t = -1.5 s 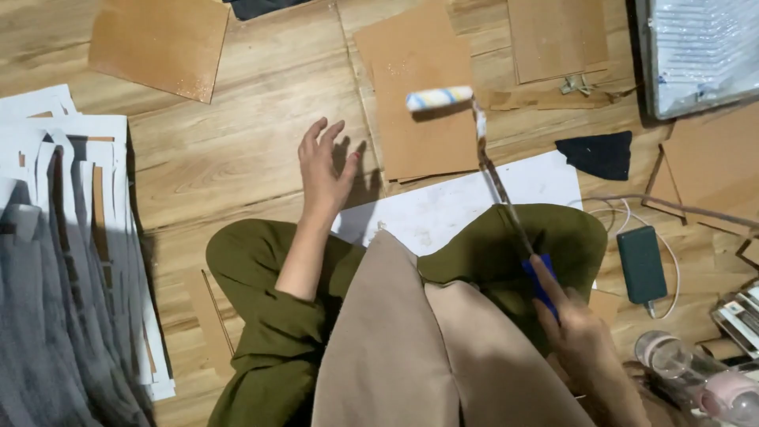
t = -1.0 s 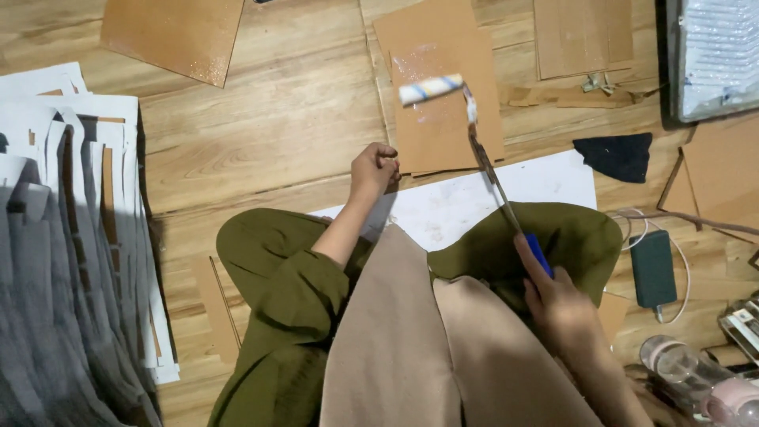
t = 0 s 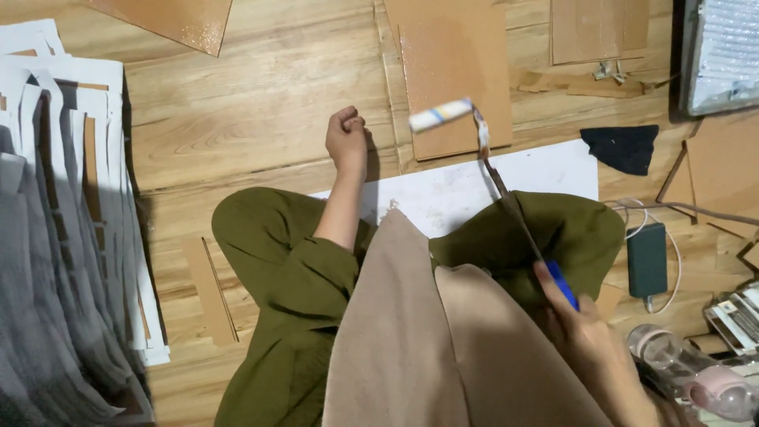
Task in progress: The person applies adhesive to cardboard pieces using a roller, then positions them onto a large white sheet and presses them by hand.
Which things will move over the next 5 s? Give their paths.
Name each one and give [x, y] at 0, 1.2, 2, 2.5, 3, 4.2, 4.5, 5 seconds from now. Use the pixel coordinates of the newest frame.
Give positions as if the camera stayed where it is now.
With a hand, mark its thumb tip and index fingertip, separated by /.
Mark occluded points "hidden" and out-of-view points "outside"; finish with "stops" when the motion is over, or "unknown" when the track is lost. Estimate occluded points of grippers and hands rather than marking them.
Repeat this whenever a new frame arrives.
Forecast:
paint roller with blue handle: [500, 190] [536, 148] [558, 245] [504, 121] [541, 233] [608, 147] [757, 31] outside
brown cardboard rectangle: [457, 85] [452, 88] [455, 90] [459, 86] [454, 84] [167, 136] [173, 140] [173, 140]
left hand: [353, 123]/[353, 110] [406, 152]/[409, 146] [411, 153]/[413, 145] [413, 154]/[412, 146] [406, 148]/[407, 141] [287, 142]/[279, 124] [407, 138]/[399, 117] [385, 129]/[385, 110]
right hand: [550, 313]/[544, 265] [566, 271]/[565, 218] [622, 389]/[608, 325] [533, 235]/[530, 185] [613, 374]/[605, 311] [601, 272]/[628, 223] [676, 110]/[732, 77] outside

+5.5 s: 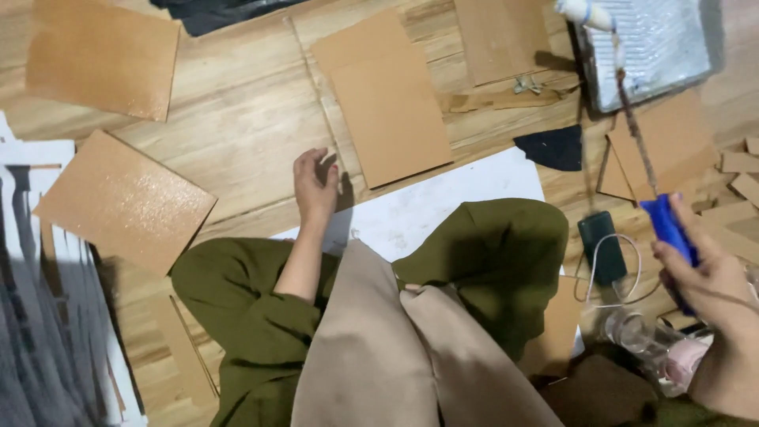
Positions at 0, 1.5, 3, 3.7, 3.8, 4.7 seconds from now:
paint roller with blue handle: [637, 140] [437, 196] [484, 194] [478, 189] [463, 161] [448, 131]
brown cardboard rectangle: [393, 116] [393, 116] [397, 116] [397, 116] [397, 117] [351, 91]
left hand: [331, 167]/[326, 151] [308, 158]/[304, 144] [369, 190]/[370, 178] [379, 191]/[374, 171] [384, 191]/[380, 173] [302, 169]/[302, 154]
right hand: [658, 247]/[677, 195] [497, 305]/[484, 256] [531, 299]/[523, 249] [527, 296]/[521, 244] [508, 265]/[501, 217] [504, 250]/[507, 197]

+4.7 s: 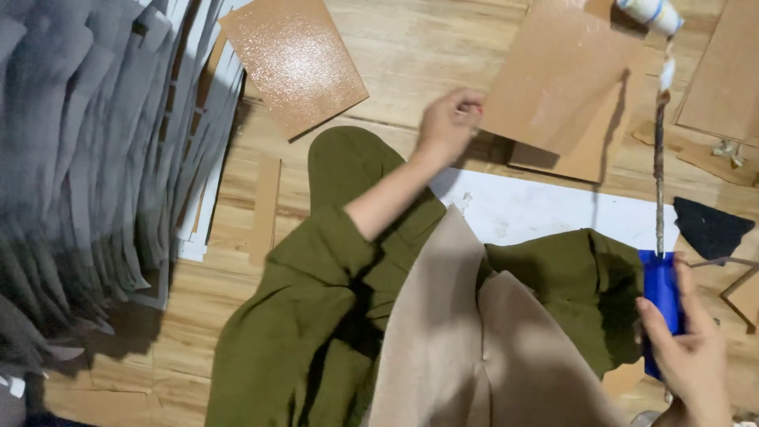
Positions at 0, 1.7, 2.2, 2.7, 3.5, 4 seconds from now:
paint roller with blue handle: [659, 160] outside outside outside [605, 184] [603, 151]
brown cardboard rectangle: [563, 69] [264, 206] stops
right hand: [640, 305]/[679, 258] outside outside outside [590, 317]/[602, 271] [589, 275]/[607, 227]

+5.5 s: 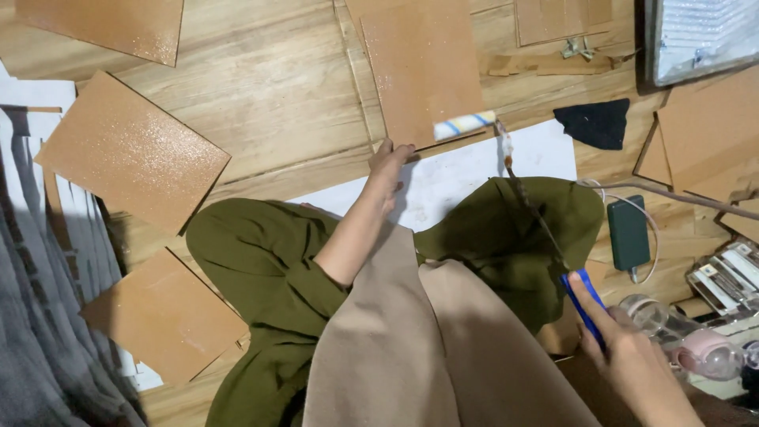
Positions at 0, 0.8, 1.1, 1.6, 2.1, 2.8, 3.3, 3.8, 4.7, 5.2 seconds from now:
paint roller with blue handle: [527, 204] [525, 216] [526, 198] [571, 69] [727, 31] [712, 44] stops
brown cardboard rectangle: [423, 76] [426, 78] [426, 75] [429, 59] outside outside outside outside outside outside
stack of brown cardboard pieces: outside outside outside outside outside [432, 91] [421, 35] [418, 35] [551, 252] [656, 177]
left hand: [412, 147]/[405, 141] [412, 141]/[410, 146] [410, 142]/[405, 150] [389, 139]/[390, 131] [248, 122]/[247, 113] [365, 102]/[362, 93] [311, 83]/[305, 74] [319, 83]/[312, 74] [270, 76]/[266, 67] [283, 88]/[279, 78]
right hand: [585, 333]/[575, 275] [570, 342]/[566, 286] [580, 323]/[574, 267] [537, 193]/[562, 160] [670, 104]/[717, 85] [470, 82]/[474, 92] [456, 21]/[454, 14] [425, 40]/[455, 33] [587, 284]/[591, 245] unknown

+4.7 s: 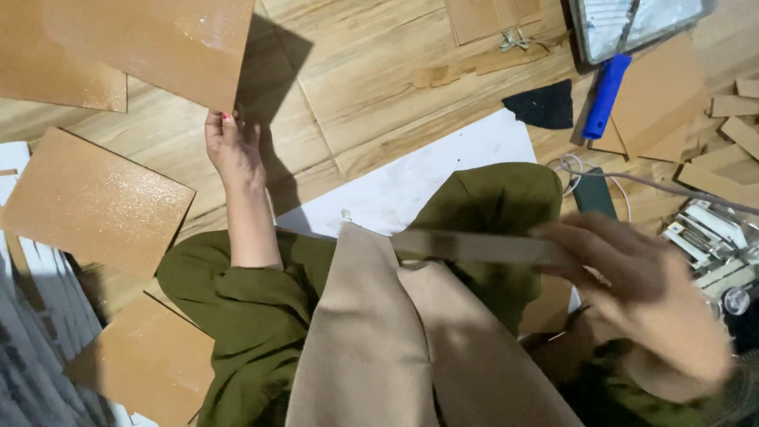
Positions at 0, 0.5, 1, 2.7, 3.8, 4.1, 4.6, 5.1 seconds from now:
brown cardboard rectangle: [160, 30] [204, 38] [213, 46] outside outside outside outside [189, 36]
stack of brown cardboard pieces: [480, 247] [586, 164] [629, 129] stops
left hand: [226, 114]/[220, 106] [240, 123]/[235, 115] [243, 141]/[236, 132] unknown

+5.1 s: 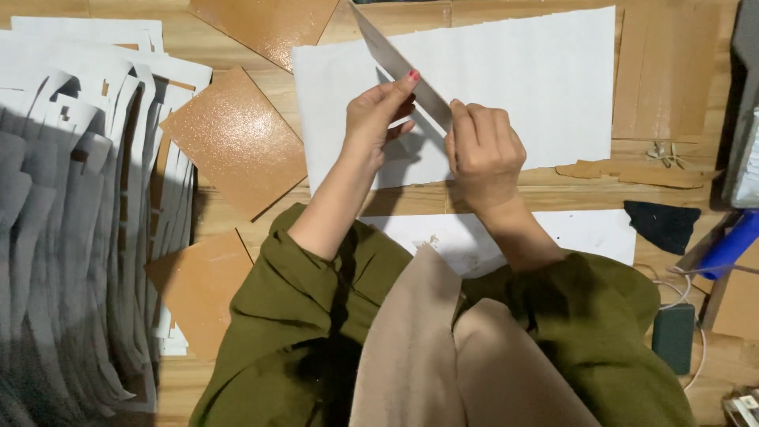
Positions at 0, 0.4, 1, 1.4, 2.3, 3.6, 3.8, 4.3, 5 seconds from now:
brown cardboard rectangle: [403, 74] [407, 66] [371, 106] [370, 109] [371, 111] [364, 112] stops
narrow cardboard strip: [627, 71] [627, 71] [627, 71] [627, 71] [627, 71] [627, 71] [630, 69] [628, 69] [648, 82]
left hand: [415, 73]/[409, 89] [373, 88]/[368, 92] [327, 118]/[321, 118] [325, 118]/[319, 119] [327, 119]/[320, 123] [320, 119]/[306, 117] [322, 121]/[307, 120] stops
right hand: [465, 112]/[456, 107] [427, 119]/[430, 110] [424, 128]/[428, 122] [421, 132]/[425, 129] [422, 133]/[425, 130] [626, 110]/[629, 120] [624, 112]/[630, 117] [627, 118]/[634, 119] [665, 118]/[673, 121]

